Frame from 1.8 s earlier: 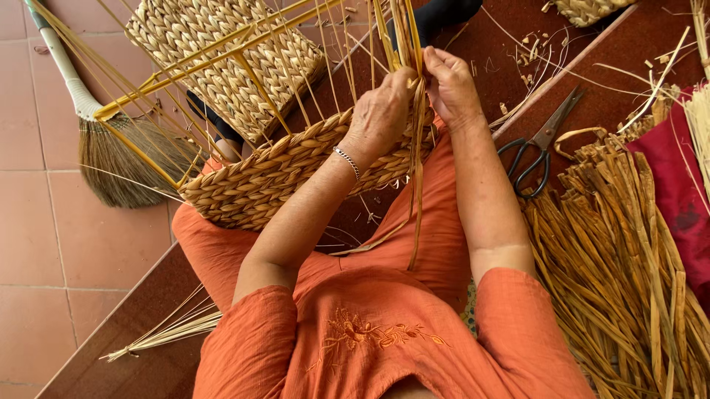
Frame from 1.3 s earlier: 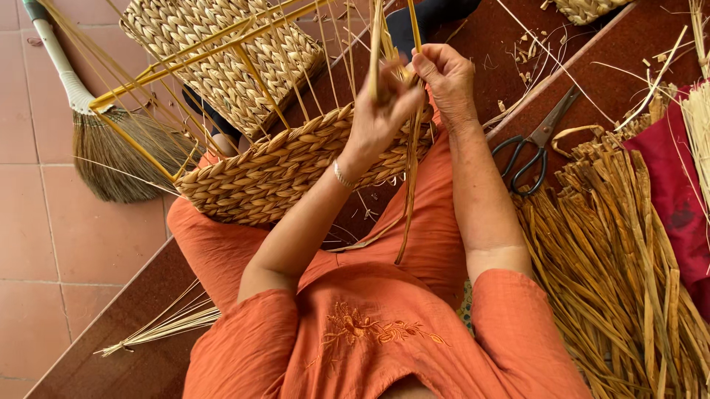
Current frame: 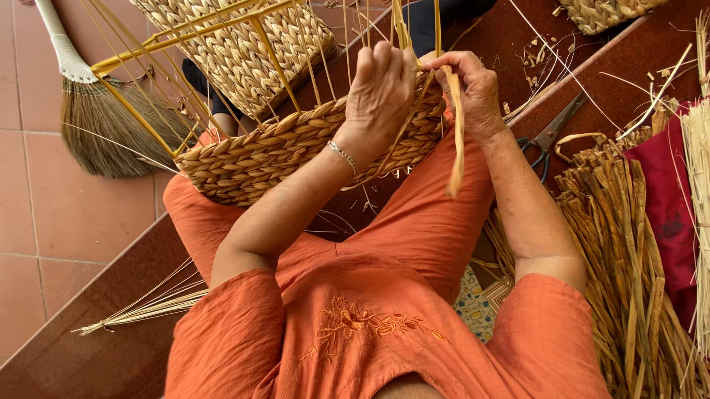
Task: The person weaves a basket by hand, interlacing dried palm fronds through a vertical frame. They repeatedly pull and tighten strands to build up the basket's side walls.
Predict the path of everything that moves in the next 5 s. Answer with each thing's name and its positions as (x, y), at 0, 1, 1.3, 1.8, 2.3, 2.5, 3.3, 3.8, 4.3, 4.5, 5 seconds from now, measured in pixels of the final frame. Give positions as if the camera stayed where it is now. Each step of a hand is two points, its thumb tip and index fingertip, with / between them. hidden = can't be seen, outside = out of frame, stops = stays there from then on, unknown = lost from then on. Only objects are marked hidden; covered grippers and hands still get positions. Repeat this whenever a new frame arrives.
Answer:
left hand: (396, 77)/(397, 63) (426, 83)/(416, 69) (437, 75)/(422, 76) (415, 133)/(411, 89) (353, 110)/(355, 108) (359, 130)/(358, 102) (405, 74)/(401, 52) (387, 109)/(402, 101) (363, 102)/(370, 94) (356, 100)/(361, 88) (379, 120)/(380, 116)
right hand: (435, 73)/(431, 67) (440, 74)/(439, 69) (441, 74)/(442, 69) (423, 70)/(420, 69) (427, 54)/(429, 64) (425, 50)/(428, 41) (423, 78)/(426, 71) (408, 66)/(413, 66) (412, 55)/(415, 58) (405, 49)/(415, 37) (402, 68)/(395, 65)

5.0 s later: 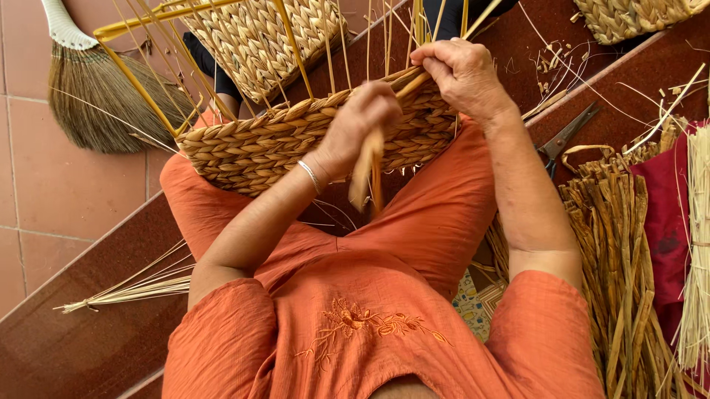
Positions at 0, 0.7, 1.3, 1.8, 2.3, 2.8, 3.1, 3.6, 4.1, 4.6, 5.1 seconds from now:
partly woven basket on yellow frame: (305, 127) (310, 121) (306, 128) (306, 125) (305, 125) (308, 123) (310, 125) (313, 123) (317, 126) stops
left hand: (392, 113)/(394, 110) (422, 40)/(421, 37) (357, 81)/(354, 72) (376, 104)/(360, 83) (362, 71)/(369, 59) (396, 42)/(390, 44) (381, 100)/(386, 89) (363, 90)/(363, 84) (348, 116)/(347, 113) (358, 83)/(371, 71) (313, 56)/(331, 67)
right hand: (421, 61)/(414, 57) (423, 62)/(426, 59) (411, 74)/(411, 74) (404, 47)/(414, 31) (398, 82)/(396, 69) (407, 67)/(409, 60) (394, 62)/(397, 65) (387, 56)/(397, 65) (378, 57)/(373, 58) (377, 69)/(379, 67) (375, 63)/(372, 59)

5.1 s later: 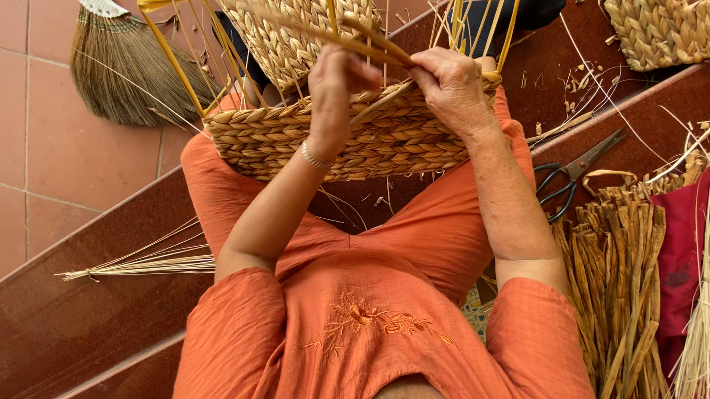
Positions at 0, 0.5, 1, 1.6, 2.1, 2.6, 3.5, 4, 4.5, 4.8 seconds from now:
partly woven basket on yellow frame: (346, 120) (346, 123) (346, 121) (346, 125) (354, 129) (371, 117) (393, 116) (370, 132) (365, 129) (360, 121)
long dried palm strand: hidden hidden hidden hidden hidden hidden (535, 226) (304, 148) (166, 106) (279, 101)
left hand: (348, 52)/(365, 65) (363, 97)/(357, 82) (357, 117)/(355, 85) (385, 76)/(377, 78) (368, 108)/(364, 85) (350, 87)/(346, 87) (388, 110)/(386, 103) (73, 81)/(116, 88) (302, 81)/(294, 86) (391, 82)/(381, 81)
right hand: (408, 66)/(406, 61) (401, 86)/(403, 84) (399, 59)/(410, 39) (399, 77)/(398, 74) (387, 90)/(387, 89) (599, 135)/(593, 132) (527, 200)/(533, 197) (426, 115)/(423, 109) (409, 76)/(410, 73) (412, 84)/(416, 84)

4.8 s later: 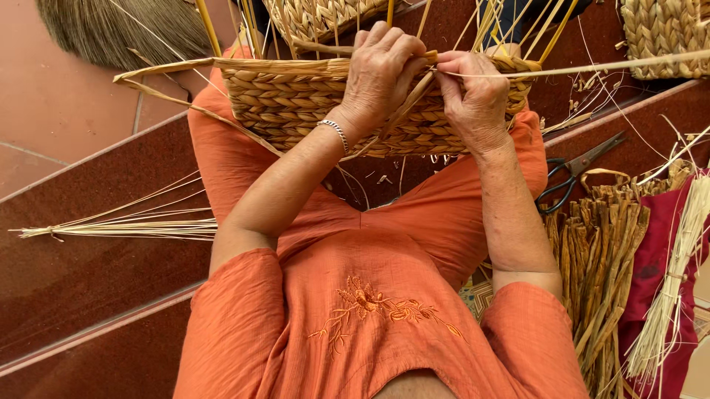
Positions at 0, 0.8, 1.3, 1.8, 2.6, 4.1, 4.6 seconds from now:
long dried palm strand: (288, 67) (280, 74) (271, 76) (281, 129) (268, 127) (389, 5) (393, 3)
left hand: (414, 61)/(405, 58) (391, 83)/(400, 74) (427, 27)/(416, 29) (400, 78)/(400, 82) (358, 99)/(361, 93) (384, 33)/(389, 24) (387, 35)/(381, 10)
right hand: (437, 66)/(442, 66) (422, 55)/(418, 44) (431, 58)/(425, 47) (419, 42)/(419, 46) (408, 33)/(407, 30) (407, 41)/(409, 24) (380, 61)/(392, 55)

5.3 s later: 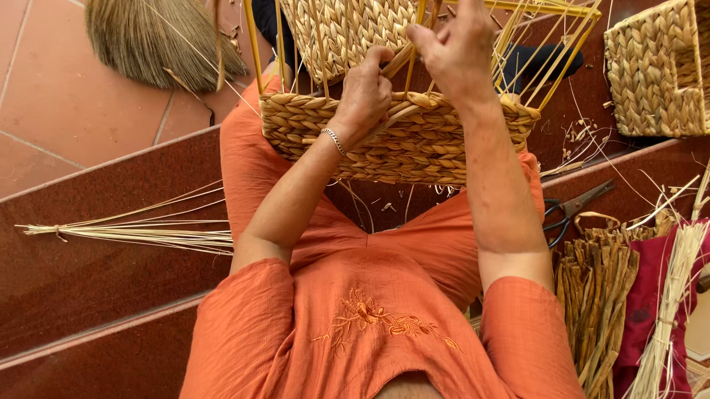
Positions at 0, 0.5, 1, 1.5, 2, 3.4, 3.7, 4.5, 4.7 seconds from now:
partly woven basket on yellow frame: (396, 124) (393, 128) (399, 130) (404, 130) (401, 134) (399, 131) (407, 133) stops
long dried palm strand: (402, 55) (373, 42) (353, 101) (313, 141) (445, 94) (317, 103) (304, 106) (283, 123) (285, 187)
left hand: (378, 79)/(387, 69) (379, 101)/(381, 97) (345, 146)/(352, 140) (308, 165)/(313, 162) (277, 133)/(289, 142) (261, 108)/(260, 131) (347, 143)/(340, 139) (387, 70)/(380, 76) (373, 112)/(378, 118)
right hand: (416, 26)/outside (461, 40)/(475, 17) (451, 15)/(451, 23) (369, 122)/(367, 112) (601, 91)/(587, 93) (513, 101)/(518, 98) (411, 126)/(404, 98) (405, 95)/(405, 88) (396, 95)/(397, 82)

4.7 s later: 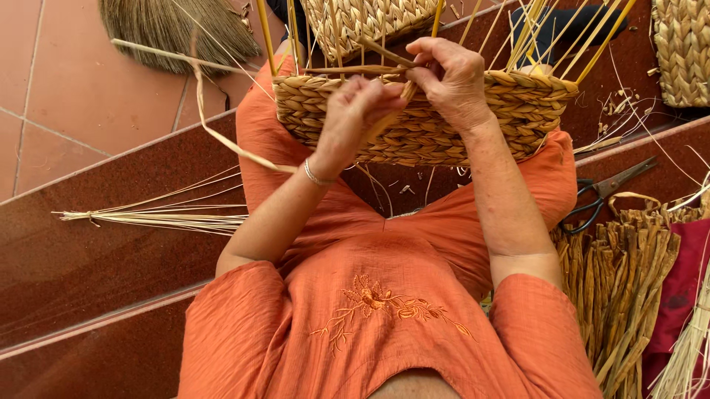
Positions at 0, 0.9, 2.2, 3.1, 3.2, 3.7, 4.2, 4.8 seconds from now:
partly woven basket on yellow frame: (422, 109) (419, 106) (424, 105) (418, 110) (418, 109) (427, 111) (439, 110) (433, 107)
long dried palm strand: (291, 168) (276, 145) (237, 107) (257, 114) (256, 114) (257, 132) (335, 107) (346, 99)
left hand: (383, 87)/(388, 94) (342, 106)/(339, 105) (303, 54)/(268, 20) (360, 49)/(356, 22) (371, 44)/(366, 24) (349, 90)/(337, 76) (341, 70)/(335, 72) (341, 69)/(334, 73)
right hand: (409, 68)/(410, 53) (394, 52)/(384, 53) (379, 74)/(386, 75) (381, 71)/(379, 66) (383, 71)/(381, 66) (370, 73)/(367, 74) (566, 134)/(564, 129) (557, 258)/(567, 258)

